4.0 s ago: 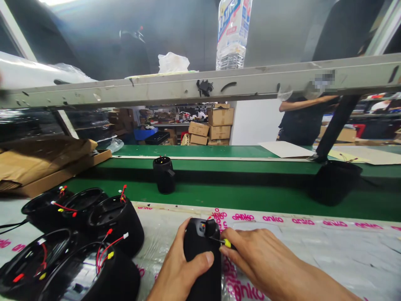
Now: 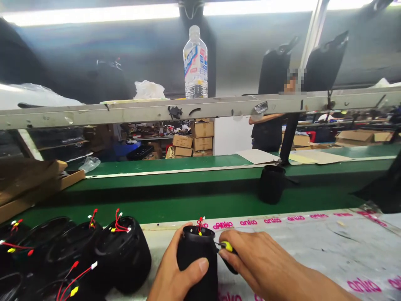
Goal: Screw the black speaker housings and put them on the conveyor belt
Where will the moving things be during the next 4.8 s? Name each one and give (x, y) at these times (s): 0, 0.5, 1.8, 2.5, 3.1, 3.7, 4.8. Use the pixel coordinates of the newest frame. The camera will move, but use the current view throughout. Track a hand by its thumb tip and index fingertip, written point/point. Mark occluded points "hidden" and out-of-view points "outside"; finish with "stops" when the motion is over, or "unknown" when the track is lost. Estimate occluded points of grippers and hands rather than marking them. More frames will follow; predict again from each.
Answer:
yellow and black hand tool: (228, 247) (222, 250) (230, 246) (237, 241) (225, 253) (229, 257) (229, 255)
black speaker housing: (197, 261) (197, 263) (196, 263) (206, 266) (198, 257) (200, 259) (198, 264)
left hand: (204, 257)/(198, 226) (207, 259)/(196, 227) (205, 255)/(195, 225) (206, 271)/(213, 237) (211, 258)/(196, 223) (213, 259)/(192, 225) (196, 249)/(201, 227)
right hand: (226, 252)/(226, 253) (221, 253)/(223, 255) (225, 251)/(222, 247) (229, 246)/(222, 232) (226, 258)/(224, 257) (253, 265)/(231, 260) (223, 255)/(223, 254)

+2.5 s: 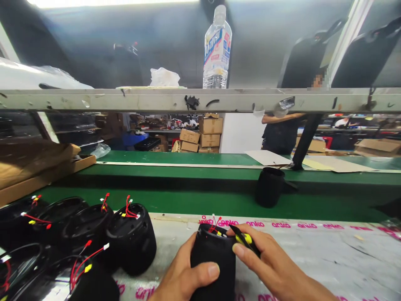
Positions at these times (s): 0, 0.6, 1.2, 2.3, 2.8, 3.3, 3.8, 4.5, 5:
yellow and black hand tool: (246, 240) (232, 250) (236, 254) (238, 253) (227, 257) (230, 260) (231, 255) (223, 257) (222, 260)
black speaker housing: (214, 261) (205, 251) (207, 252) (206, 258) (205, 257) (203, 258) (206, 259) (200, 261) (197, 261)
left hand: (217, 266)/(221, 233) (220, 253)/(203, 217) (221, 255)/(199, 219) (206, 243)/(209, 221) (216, 252)/(203, 219) (214, 256)/(198, 220) (218, 252)/(201, 218) (210, 254)/(199, 220) (212, 256)/(195, 221)
right hand: (237, 244)/(230, 230) (233, 255)/(231, 254) (261, 266)/(238, 258) (233, 252)/(231, 252) (229, 261)/(231, 262) (249, 265)/(237, 273) (239, 259)/(238, 264) (224, 264)/(227, 265) (239, 265)/(227, 274)

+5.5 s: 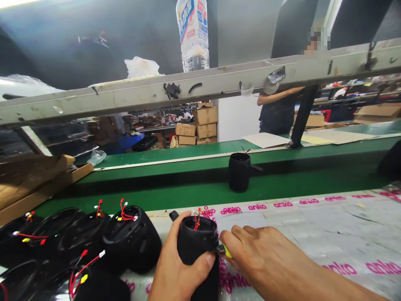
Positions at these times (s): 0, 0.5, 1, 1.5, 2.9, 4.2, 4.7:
yellow and black hand tool: (226, 251) (225, 247) (224, 247) (222, 244) (230, 248) (218, 253) (216, 255)
black speaker housing: (199, 254) (197, 251) (196, 250) (196, 248) (198, 254) (189, 248) (186, 246)
left hand: (213, 249)/(194, 216) (208, 245)/(190, 214) (208, 245)/(190, 214) (206, 242)/(190, 214) (196, 242)/(190, 213) (196, 240)/(177, 214) (193, 241)/(170, 213)
right hand: (248, 256)/(230, 255) (251, 257)/(230, 254) (249, 251)/(229, 248) (241, 247)/(226, 249) (226, 246)/(225, 247) (236, 258)/(222, 257) (225, 254)/(219, 254)

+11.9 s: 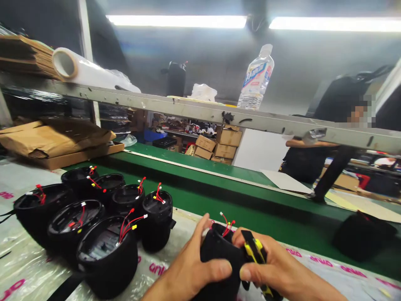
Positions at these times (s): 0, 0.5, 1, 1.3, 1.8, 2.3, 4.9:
yellow and black hand tool: (256, 255) (247, 255) (246, 259) (246, 259) (245, 258) (246, 255) hidden
black speaker housing: (221, 261) (222, 255) (223, 256) (224, 257) (225, 256) (224, 254) hidden
left hand: (233, 278)/(220, 228) (236, 251)/(224, 225) stops
right hand: (241, 271)/(238, 256) (247, 262)/(242, 258) (254, 267)/(249, 271) (262, 271)/(254, 276) (271, 279)/(259, 277) (245, 261)/(249, 262) unknown

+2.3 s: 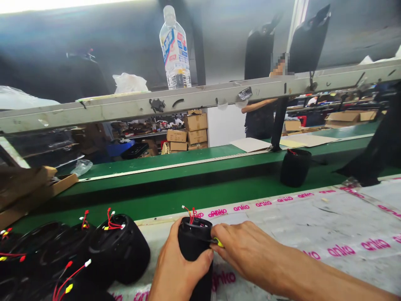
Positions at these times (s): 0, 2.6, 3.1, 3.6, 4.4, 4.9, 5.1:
yellow and black hand tool: (218, 242) hidden hidden (238, 228) (227, 240) stops
black speaker housing: (196, 254) hidden hidden (207, 244) (202, 250) stops

